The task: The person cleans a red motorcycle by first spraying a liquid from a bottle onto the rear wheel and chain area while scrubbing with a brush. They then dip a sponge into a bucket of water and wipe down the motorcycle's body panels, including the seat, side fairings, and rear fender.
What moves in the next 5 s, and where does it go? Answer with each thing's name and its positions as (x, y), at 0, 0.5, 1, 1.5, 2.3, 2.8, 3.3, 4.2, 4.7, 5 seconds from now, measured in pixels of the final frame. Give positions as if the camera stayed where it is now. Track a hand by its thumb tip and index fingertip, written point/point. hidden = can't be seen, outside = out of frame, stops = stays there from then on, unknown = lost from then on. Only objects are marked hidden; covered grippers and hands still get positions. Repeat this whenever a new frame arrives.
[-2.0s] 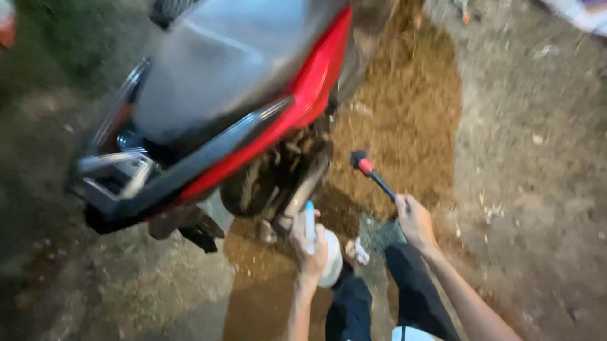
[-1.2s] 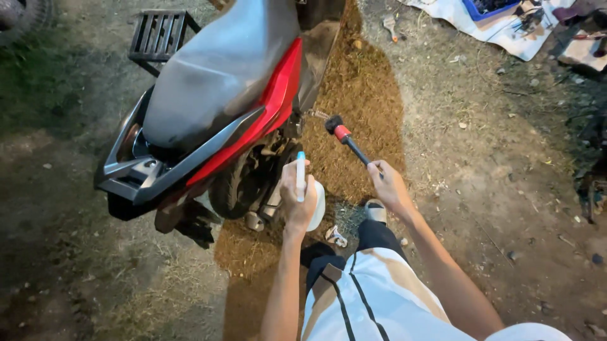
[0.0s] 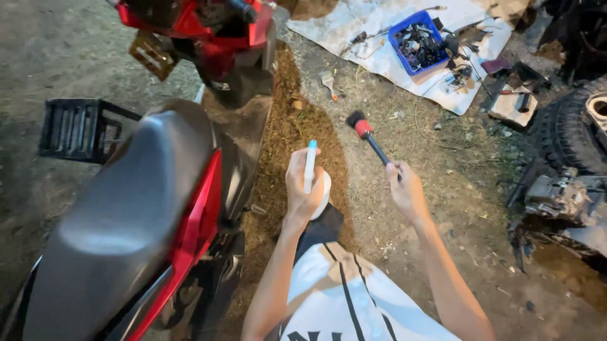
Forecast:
white spray bottle with blue nozzle: (319, 187) (339, 56) outside outside outside outside outside outside outside outside
black detailing brush with red collar: (371, 139) (392, 32) outside outside outside outside outside outside outside outside
left hand: (315, 170)/(316, 154) (341, 30)/(340, 10) outside outside outside outside outside outside outside outside
right hand: (389, 170)/(390, 172) (409, 60)/(407, 66) outside outside outside outside outside outside outside outside

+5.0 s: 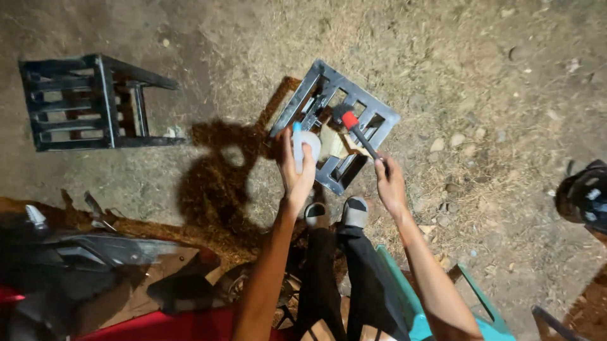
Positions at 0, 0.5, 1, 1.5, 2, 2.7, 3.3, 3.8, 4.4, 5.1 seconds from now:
white spray bottle with blue nozzle: (305, 147) (307, 116) (303, 116) (298, 118) stops
black detailing brush with red collar: (357, 131) (335, 109) stops
left hand: (305, 147)/(288, 127) (306, 112)/(297, 98) (310, 122)/(289, 105) (296, 122)/(293, 108) (308, 129)/(278, 108) (312, 195)/(282, 176) outside/(603, 330) outside outside outside
right hand: (377, 162)/(377, 161) (358, 129)/(358, 123) (358, 133)/(359, 120) (357, 134)/(357, 122) (354, 134)/(356, 120) (376, 183)/(381, 163) outside outside outside outside

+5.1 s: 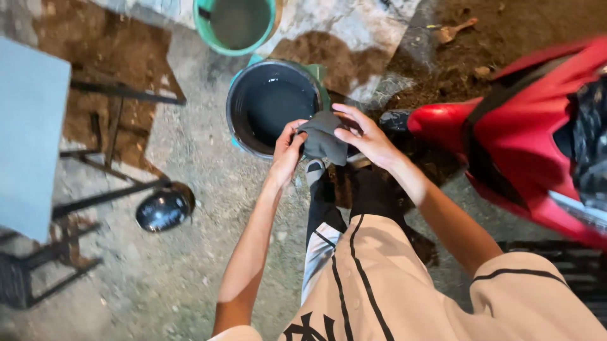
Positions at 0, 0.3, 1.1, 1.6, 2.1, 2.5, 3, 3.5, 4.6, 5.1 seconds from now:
dark grey sponge cloth: (323, 137) (348, 146) (525, 193) outside outside outside outside outside outside outside
left hand: (306, 135)/(309, 123) (330, 140)/(336, 126) (534, 174)/(535, 170) outside outside outside outside outside outside outside
right hand: (335, 138)/(333, 111) (365, 153)/(362, 137) (531, 232)/outside outside outside outside outside outside outside outside

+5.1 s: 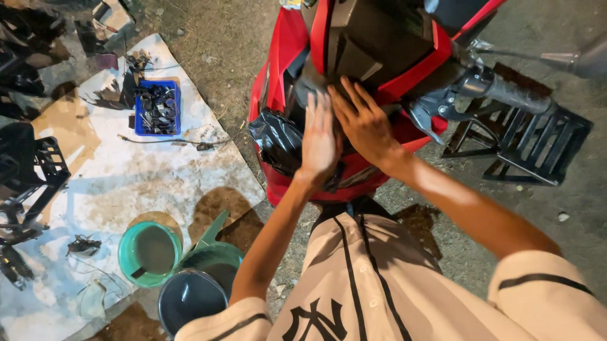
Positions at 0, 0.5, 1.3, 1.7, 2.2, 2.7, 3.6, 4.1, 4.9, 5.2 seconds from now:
dark grey sponge cloth: (320, 93) (342, 9) (406, 34) (414, 64) (526, 91) (555, 100) (604, 18) outside outside outside
left hand: (336, 126)/(326, 94) (345, 57)/(332, 15) (390, 89)/(399, 59) (401, 110)/(412, 82) (492, 121)/(524, 94) (554, 107)/(574, 63) (530, 116)/(540, 92) (604, 12)/outside outside outside
right hand: (347, 115)/(336, 94) (353, 45)/(337, 17) (404, 92)/(410, 57) (433, 121)/(422, 88) (546, 115)/(543, 83) (554, 106)/(552, 84) outside/(594, 63) outside outside outside

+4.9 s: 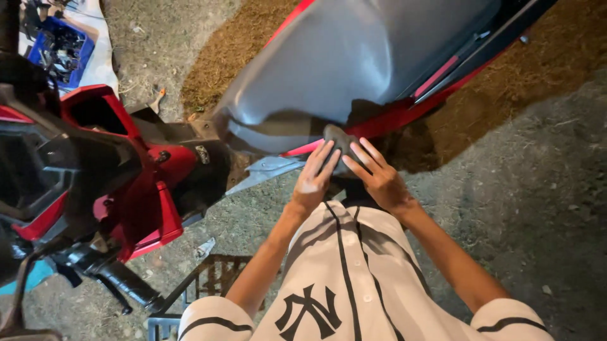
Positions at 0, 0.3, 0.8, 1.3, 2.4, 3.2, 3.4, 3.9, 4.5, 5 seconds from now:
dark grey sponge cloth: (340, 147) (383, 137) (364, 135) (393, 121) (328, 149) (430, 114) (474, 82) (502, 58) outside outside
left hand: (326, 172)/(339, 151) (372, 161)/(379, 138) (378, 151)/(360, 135) (406, 135)/(389, 125) (337, 151)/(323, 147) (437, 124)/(432, 117) (472, 101)/(476, 89) (513, 68)/(500, 57) (571, 16)/outside outside
right hand: (368, 171)/(346, 157) (409, 150)/(391, 139) (383, 147)/(371, 132) (416, 135)/(403, 123) (349, 154)/(333, 147) (451, 114)/(438, 114) (488, 83)/(480, 78) (514, 64)/(506, 56) outside outside

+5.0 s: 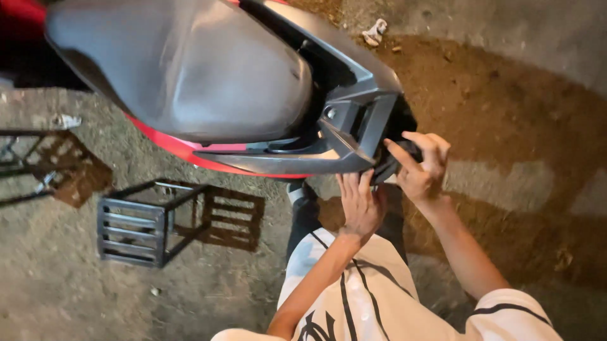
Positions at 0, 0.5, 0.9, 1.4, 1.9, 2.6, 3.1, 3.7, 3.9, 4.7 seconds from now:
dark grey sponge cloth: (394, 161) (397, 148) (411, 120) hidden hidden (408, 148) (422, 137) (398, 124) (396, 123) hidden
left hand: (382, 187)/(371, 169) (387, 167)/(374, 155) (425, 129)/(402, 115) (401, 154)/(385, 149) (396, 157)/(385, 154) (388, 142)/(377, 139) (431, 146)/(429, 143) (386, 120)/(379, 115) (388, 126)/(382, 118) (392, 103)/(381, 90)
right hand: (394, 157)/(389, 145) (406, 156)/(399, 130) (417, 109)/(397, 83) (397, 151)/(387, 142) (402, 153)/(395, 147) (394, 137)/(389, 135) (437, 135)/(426, 131) (375, 109)/(359, 97) (374, 103)/(360, 95) (373, 89)/(363, 80)

